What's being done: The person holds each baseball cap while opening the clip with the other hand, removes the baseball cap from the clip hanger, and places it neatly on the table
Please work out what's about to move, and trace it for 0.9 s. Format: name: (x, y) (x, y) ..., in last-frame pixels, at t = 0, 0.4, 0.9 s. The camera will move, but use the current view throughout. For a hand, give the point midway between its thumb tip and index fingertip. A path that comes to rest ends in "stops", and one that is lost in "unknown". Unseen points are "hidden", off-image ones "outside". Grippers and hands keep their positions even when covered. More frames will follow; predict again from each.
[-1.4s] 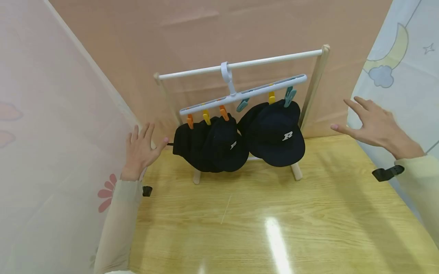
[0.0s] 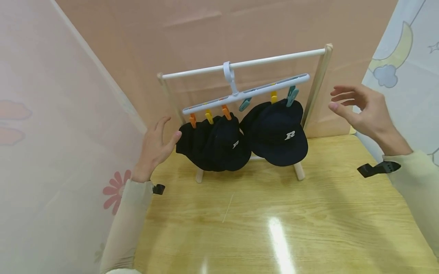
left hand: (177, 124) (185, 123) (195, 124)
right hand: (338, 96) (329, 95) (323, 95)

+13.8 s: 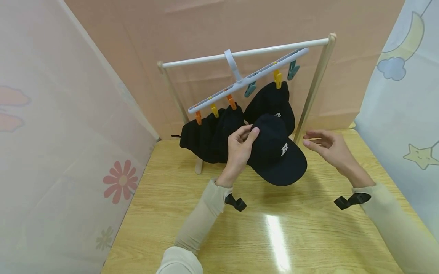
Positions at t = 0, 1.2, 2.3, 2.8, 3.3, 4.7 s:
black baseball cap with white R logo: (275, 149) (272, 151) (269, 155) (268, 160) (260, 165) (238, 177)
left hand: (263, 129) (260, 132) (256, 134) (253, 141) (242, 148) (216, 161)
right hand: (311, 138) (303, 166) (306, 166) (304, 167) (297, 170) (273, 177)

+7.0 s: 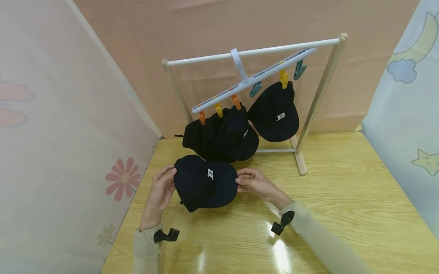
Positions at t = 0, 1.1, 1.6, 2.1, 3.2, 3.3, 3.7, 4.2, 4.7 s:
black baseball cap with white R logo: (204, 183) (201, 187) (201, 190) (201, 191) (200, 194) (199, 194) (202, 197) stops
left hand: (177, 171) (177, 177) (178, 180) (179, 182) (180, 187) (180, 187) (177, 181) (182, 171) (193, 163)
right hand: (238, 181) (233, 186) (233, 189) (233, 190) (233, 191) (233, 190) (236, 186) (240, 179) (249, 168)

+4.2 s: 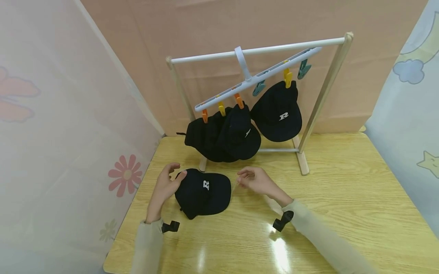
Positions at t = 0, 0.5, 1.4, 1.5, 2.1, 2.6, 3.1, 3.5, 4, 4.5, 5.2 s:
left hand: (184, 169) (195, 161) (224, 148) (228, 146) (246, 130) (253, 122) (258, 115) (261, 111) (263, 107) (266, 103) (270, 100)
right hand: (242, 178) (251, 167) (277, 141) (278, 138) (284, 121) (286, 112) (285, 103) (289, 95) (296, 81) (294, 77) (290, 71)

